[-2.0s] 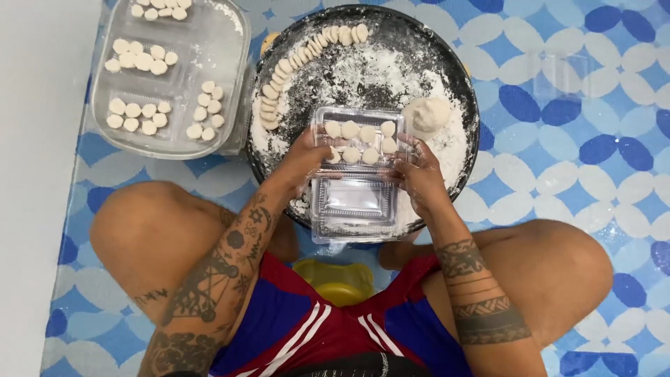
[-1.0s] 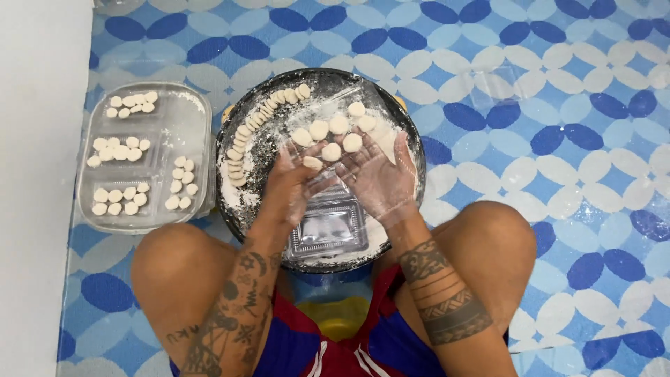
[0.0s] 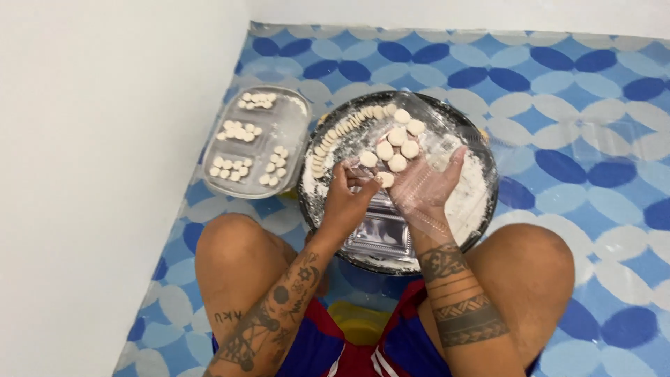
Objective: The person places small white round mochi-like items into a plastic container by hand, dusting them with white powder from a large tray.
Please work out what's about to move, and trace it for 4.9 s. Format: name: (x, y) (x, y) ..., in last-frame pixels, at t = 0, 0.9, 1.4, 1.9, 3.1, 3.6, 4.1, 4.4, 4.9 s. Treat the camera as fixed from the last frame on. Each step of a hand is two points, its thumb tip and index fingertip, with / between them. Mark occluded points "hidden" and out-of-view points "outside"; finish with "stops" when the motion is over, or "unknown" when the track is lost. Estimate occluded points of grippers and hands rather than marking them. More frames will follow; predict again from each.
clear plastic clamshell container with mochi: (404, 156) (337, 103) (310, 105) (297, 118) stops
left hand: (381, 181)/(355, 166) (290, 97)/(298, 95) (276, 101)/(280, 100) (269, 115)/(275, 112) (331, 155)/(334, 143) (314, 171)/(320, 152) (319, 178)/(324, 167) (312, 182)/(329, 171) (315, 179)/(327, 177)
right hand: (466, 140)/(414, 132) (382, 76)/(340, 85) (340, 62)/(317, 76) (322, 71)/(314, 94) (397, 187)/(401, 188) (382, 201)/(384, 197) stops

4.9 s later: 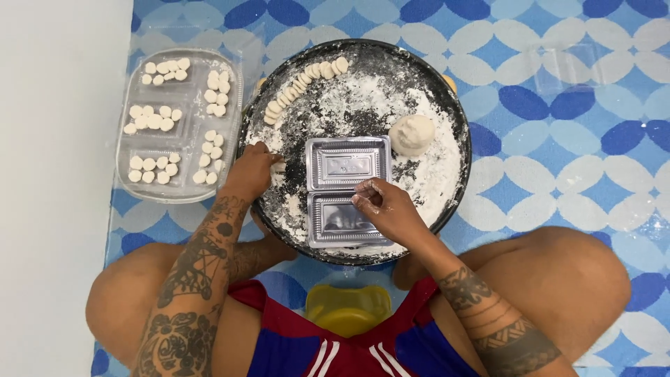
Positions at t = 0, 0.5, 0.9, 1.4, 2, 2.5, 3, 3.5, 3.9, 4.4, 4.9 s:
bunch of white mochi discs: (276, 164) (278, 164) (277, 163) (279, 164) (279, 173) (284, 175) (289, 169) (357, 188) (362, 185) (352, 184) (356, 185)
left hand: (268, 168)/(281, 162) (270, 169)/(279, 159) (268, 166)/(277, 156) (271, 175)/(277, 158) (275, 180)/(285, 168) (280, 176)/(283, 168) (287, 165)/(281, 156) (351, 194)/(356, 182) (361, 192)/(356, 175) (355, 195)/(348, 178) (351, 191)/(349, 174)
right hand: (354, 198)/(356, 191) (360, 197)/(361, 190) (360, 198)/(362, 191) (346, 200)/(350, 192) (338, 204)/(341, 191) (344, 208)/(345, 192) (339, 208)/(338, 194) (374, 148)/(344, 170) (369, 167)/(358, 174) (351, 181)/(355, 178) (359, 176)/(358, 176)

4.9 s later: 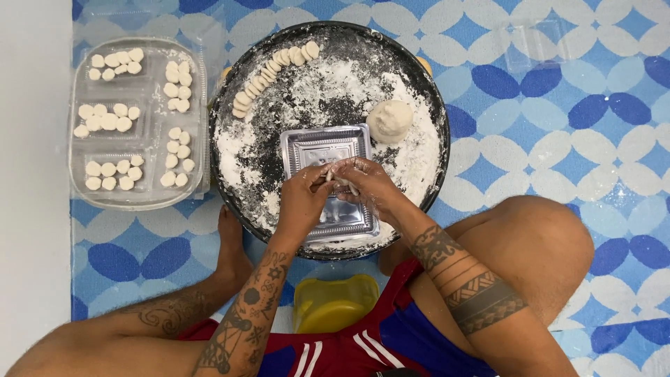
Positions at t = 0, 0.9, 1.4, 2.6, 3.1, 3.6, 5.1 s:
bunch of white mochi discs: (337, 178) (336, 177) (337, 175) (338, 175) (345, 178) (339, 169) (356, 172)
left hand: (332, 184)/(329, 166) (302, 180)/(300, 171) (300, 171)/(296, 161) (321, 183)/(318, 174) (315, 179)/(309, 169) (310, 180)/(317, 173) (354, 177)/(355, 167)
right hand: (339, 168)/(338, 168) (341, 170)/(340, 173) (343, 172)/(342, 172) (349, 179)/(345, 175) (347, 183)/(346, 174) (345, 176)/(344, 171) (361, 173)/(362, 168)

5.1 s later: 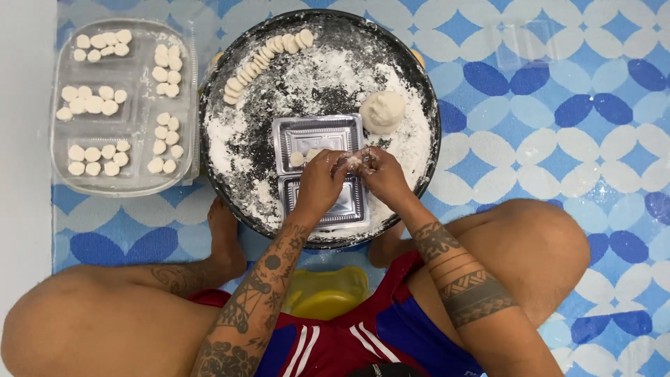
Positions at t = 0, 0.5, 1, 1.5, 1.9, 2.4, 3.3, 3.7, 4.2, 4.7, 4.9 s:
bunch of white mochi discs: (348, 161) (349, 159) (359, 155) (354, 154) (339, 151) (322, 145) (310, 147) stops
left hand: (345, 166)/(347, 156) (337, 162)/(339, 158) (333, 163)/(343, 153) (331, 152)/(338, 142) (329, 157)/(334, 145) (327, 150)/(324, 142) (296, 144)/(295, 133) (293, 142)/(297, 131) (307, 164)/(311, 150) (314, 164)/(317, 155) (306, 155)/(307, 143)
right hand: (353, 163)/(353, 158) (380, 161)/(375, 150) (373, 163)/(377, 146) (354, 154)/(366, 138) (338, 153)/(345, 144) (328, 146)/(330, 142) (317, 143)/(325, 139) (326, 133)/(317, 129) (342, 162)/(331, 159) (344, 174)/(336, 161) (345, 176)/(335, 163)

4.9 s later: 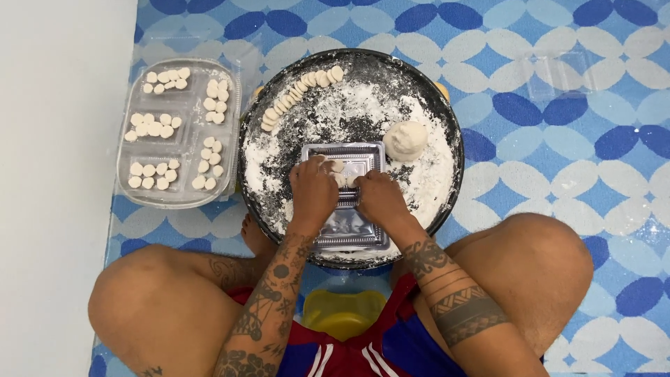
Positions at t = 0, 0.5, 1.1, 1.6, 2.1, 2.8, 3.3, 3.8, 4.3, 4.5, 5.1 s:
small bunch of white mochi discs: (269, 120) (269, 120) (277, 120) (281, 130) (287, 140) (348, 174) (355, 165) (361, 167) stops
left hand: (330, 179)/(332, 167) (278, 151)/(270, 138) (277, 129)/(266, 113) (277, 137)/(276, 129) (285, 146)/(282, 141) (342, 186)/(340, 175) (342, 175)/(341, 166) (351, 173)/(352, 165) (333, 164)/(337, 158) (332, 173)/(334, 165) (319, 179)/(319, 166)
right hand: (367, 201)/(358, 188) (364, 195)/(361, 180) (363, 186)/(360, 174) (356, 187)/(355, 173) (355, 190)/(353, 177) (348, 180)/(351, 173) (364, 174)/(372, 164) (369, 178)/(371, 165) (371, 179)/(367, 171) (364, 182)/(357, 174) (378, 186)/(377, 170)

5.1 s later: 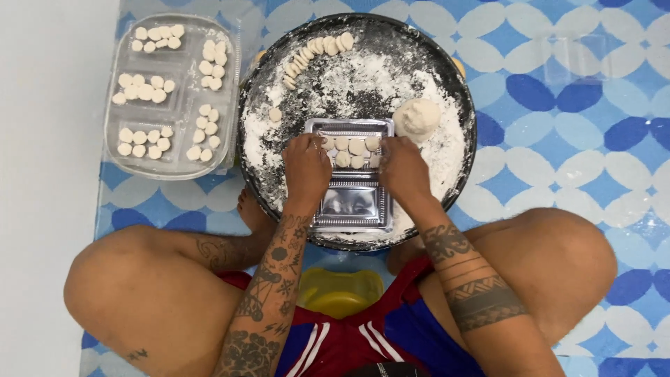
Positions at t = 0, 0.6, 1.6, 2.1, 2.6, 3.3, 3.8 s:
clear plastic clamshell container: (349, 174) (348, 175) (349, 173) (347, 169) (349, 166) (342, 159) (338, 144)
bunch of white mochi discs: (339, 152) (339, 152) (339, 149) (330, 154) (331, 150) (323, 142) (314, 129)
small bunch of white mochi discs: (365, 149) (365, 149) (367, 148) (359, 147) (364, 139) (357, 130) (349, 112)
left hand: (322, 155)/(323, 142) (322, 156)/(305, 137) (320, 162)/(315, 162) (315, 171)/(319, 147) (316, 173)/(318, 147) (311, 160)/(312, 140) (304, 156)/(299, 125)
right hand: (384, 167)/(383, 149) (386, 175)/(394, 160) (385, 169)/(394, 157) (384, 165)/(398, 154) (387, 146)/(386, 144) (384, 129)/(377, 136) (377, 125)/(374, 131)

